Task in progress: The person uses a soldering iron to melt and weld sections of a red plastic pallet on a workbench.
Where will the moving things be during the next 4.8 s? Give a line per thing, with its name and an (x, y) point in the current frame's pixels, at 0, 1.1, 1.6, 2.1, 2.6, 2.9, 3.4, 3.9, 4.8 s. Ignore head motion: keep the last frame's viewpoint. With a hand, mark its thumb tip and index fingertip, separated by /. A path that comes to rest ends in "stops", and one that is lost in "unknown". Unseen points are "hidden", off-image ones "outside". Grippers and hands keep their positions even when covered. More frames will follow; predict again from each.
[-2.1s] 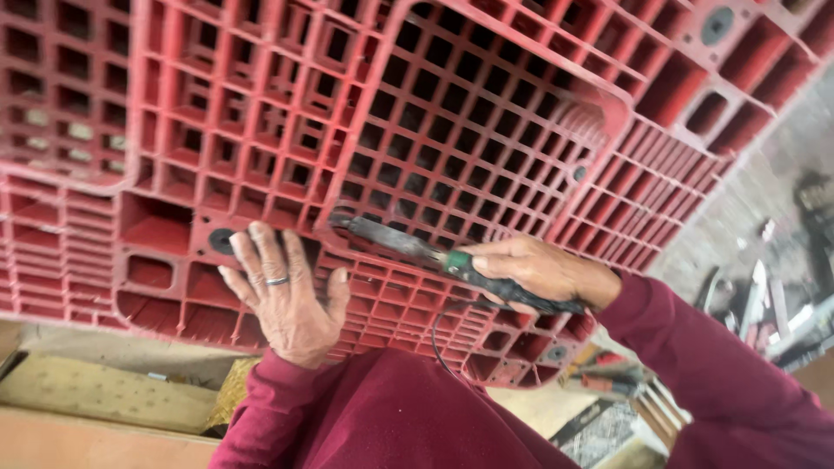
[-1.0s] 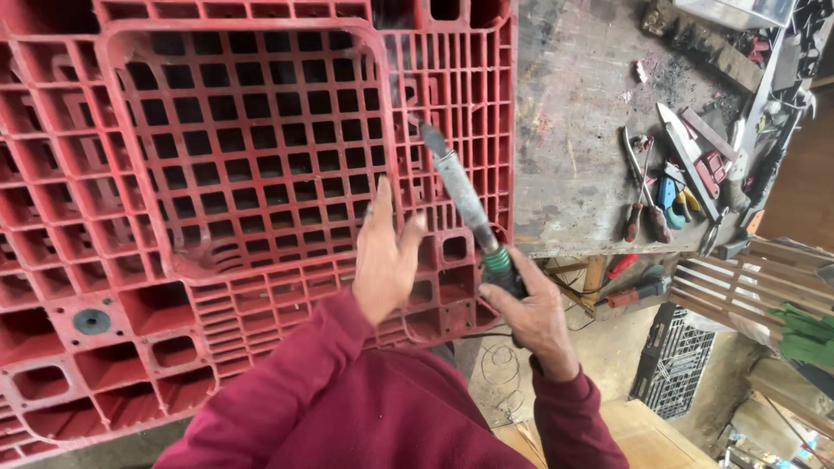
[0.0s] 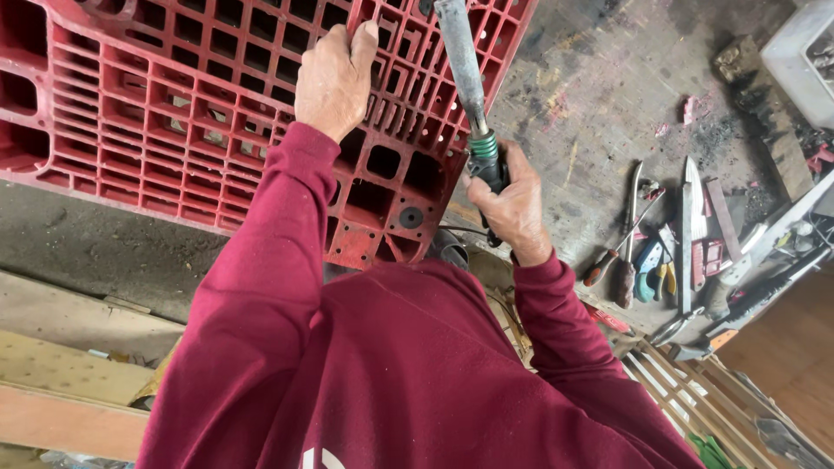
red plastic pallet: (261, 98) (94, 44) (78, 12) outside outside outside outside outside outside
soldering iron with green and black handle: (476, 115) (320, 56) (304, 23) outside outside outside outside (123, 35) outside
left hand: (372, 23)/(356, 63) (259, 146)/(231, 154) (230, 127)/(191, 91) (398, 17)/outside (404, 30)/(391, 20) (402, 30)/(386, 31) (365, 35)/(349, 6) (74, 118)/(29, 82) outside
right hand: (467, 177)/(480, 144) (332, 141)/(358, 97) (317, 110)/(337, 61) (425, 24)/outside (420, 13)/outside (417, 13)/outside (417, 37)/outside (142, 106)/(158, 69) outside

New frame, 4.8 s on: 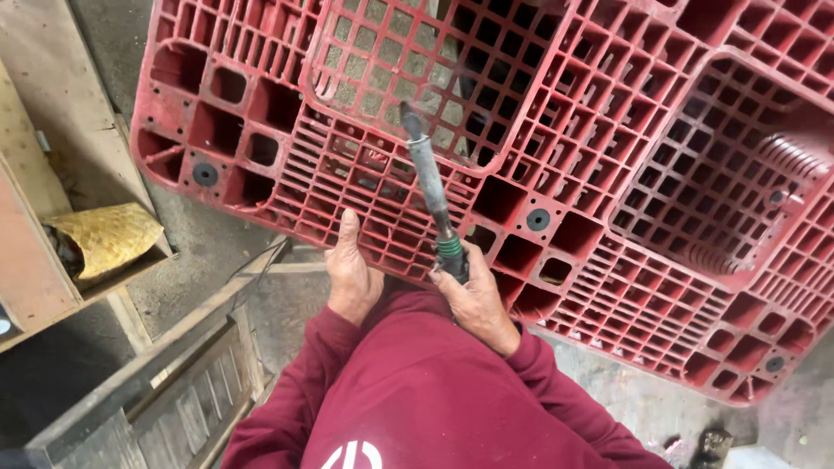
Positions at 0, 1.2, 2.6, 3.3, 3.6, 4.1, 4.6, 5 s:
red plastic pallet: (547, 143) (599, 147) (769, 222) outside outside outside (812, 289) (741, 306)
soldering iron with green and black handle: (442, 219) (581, 251) outside outside outside outside outside outside
left hand: (349, 216)/(351, 193) (497, 267)/(456, 247) (735, 331)/(750, 299) (810, 332)/(823, 296) (811, 333)/(814, 297) (817, 330)/(828, 295) (825, 318)/outside (801, 327)/(824, 310)
right hand: (436, 276)/(444, 245) (556, 303)/(568, 268) (756, 364)/(764, 339) (809, 355)/(793, 332) (797, 341)/(776, 321) (787, 336)/(765, 318) (812, 354)/(798, 331) (802, 353)/(789, 328)

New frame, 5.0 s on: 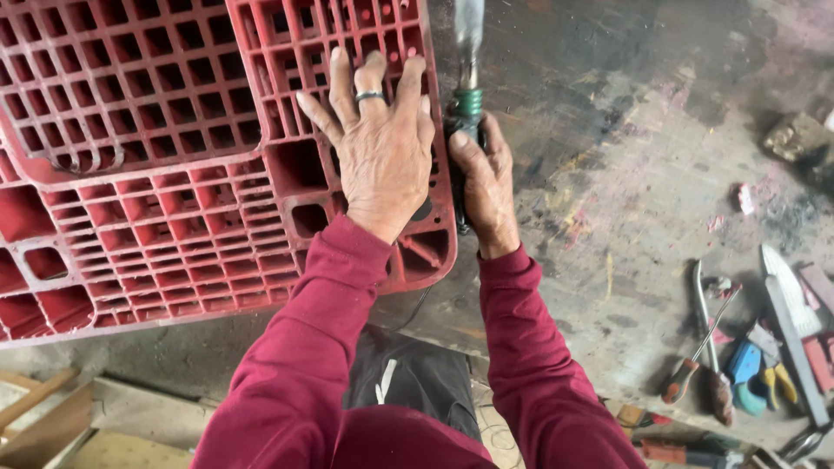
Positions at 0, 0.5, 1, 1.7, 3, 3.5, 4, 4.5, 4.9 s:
red plastic pallet: (195, 156) (122, 212) (87, 215) (217, 163) (135, 128) (140, 128) (153, 354) stops
soldering iron with green and black handle: (468, 76) (331, 291) (317, 290) (562, 238) (588, 240) stops
left hand: (422, 107)/(413, 62) (267, 329)/(271, 300) (185, 378)/(191, 357) (318, 255)/(303, 214) (332, 182)/(326, 117) (324, 175)/(318, 117) (293, 191)/(288, 168) (323, 203)/(321, 188) (331, 177)/(338, 166)
right hand: (455, 140)/(451, 115) (299, 342)/(309, 312) (289, 336)/(301, 314) (534, 282)/(560, 268) (350, 139)/(350, 139) (332, 194)/(339, 188) (351, 150)/(350, 144) (345, 144)/(345, 146) (359, 172)/(358, 173)

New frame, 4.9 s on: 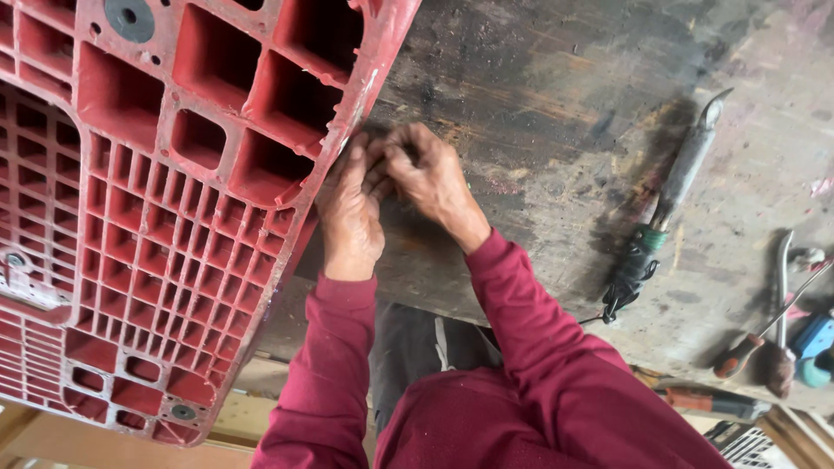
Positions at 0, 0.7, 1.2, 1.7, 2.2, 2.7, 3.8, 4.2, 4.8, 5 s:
small whitish scrap: hidden hidden hidden hidden hidden hidden (310, 332) (302, 339) (258, 384) (229, 381)
left hand: (356, 152)/(361, 134) (358, 116)/(377, 120) (356, 242)/(362, 246) (310, 316)/(314, 309) (272, 304)/(261, 309) (273, 300)/(264, 305) (327, 341)/(309, 333) (305, 360)/(285, 354) (250, 400)/(239, 401) (229, 390)/(225, 388)
right hand: (389, 144)/(387, 144) (414, 114)/(414, 115) (382, 146)/(374, 138) (320, 303)/(313, 298) (278, 279)/(275, 274) (271, 297)/(282, 294) (313, 328)/(314, 320) (321, 327)/(320, 322) (294, 387)/(272, 372) (258, 391)/(241, 390)

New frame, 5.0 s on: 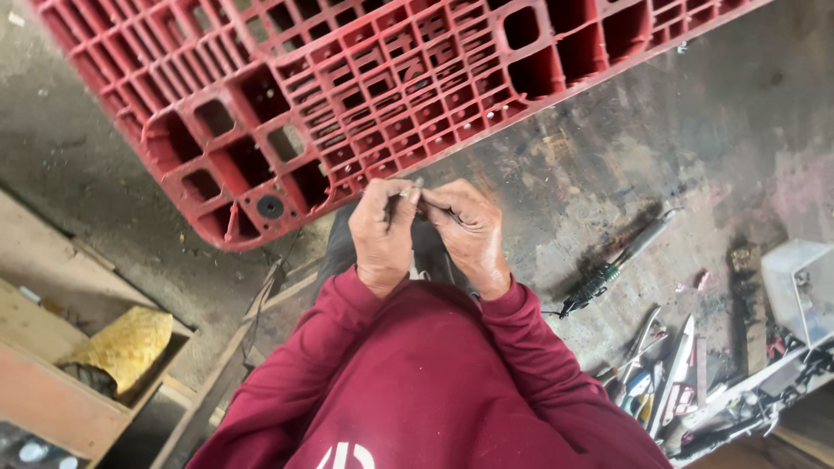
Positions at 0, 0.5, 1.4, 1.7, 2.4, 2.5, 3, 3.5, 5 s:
red plastic pallet: (339, 85) (339, 85) (339, 85) (339, 85) (339, 85) (339, 85) outside outside outside
left hand: (412, 193)/(410, 190) (457, 198)/(468, 173) (538, 173)/(567, 119) (572, 233)/(578, 153) (610, 139)/(622, 115) (638, 141)/(652, 114) (669, 60)/(714, 3) (678, 53)/outside outside
right hand: (426, 208)/(425, 197) (535, 146)/(481, 94) (567, 209)/(552, 150) (622, 201)/(578, 147) (544, 191)/(528, 197) (570, 174)/(555, 178) (711, 43)/(729, 32) outside (628, 75)/(613, 112)

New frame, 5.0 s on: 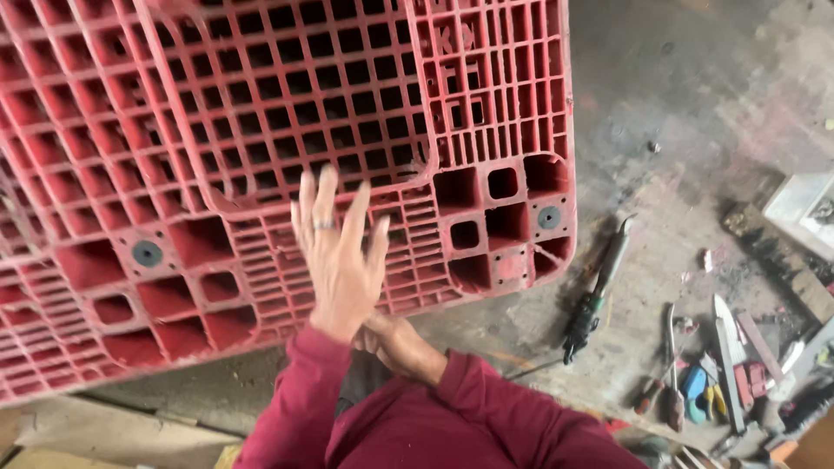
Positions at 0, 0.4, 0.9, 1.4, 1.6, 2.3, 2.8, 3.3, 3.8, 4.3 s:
red plastic pallet: (274, 156) (177, 212) (172, 203) (135, 151) (131, 146) (83, 80) (79, 78) (114, 87) (217, 141) (229, 162)
left hand: (381, 224)/(364, 193) (209, 334)/(226, 324) (204, 336)/(210, 326) (209, 336)/(212, 320) (209, 335)/(210, 319) (203, 345)/(209, 330) outside/(28, 226) (91, 257)/(82, 245) (98, 255)/(87, 250) (181, 374)/(151, 338)
right hand: (365, 313)/(363, 336) (117, 438)/(125, 410) (219, 373)/(212, 358) (226, 369)/(220, 353) (227, 367)/(222, 353) (212, 364)/(223, 358) (198, 361)/(215, 357) (91, 314)/(94, 294) (109, 292)/(130, 291) (186, 404)/(199, 388)

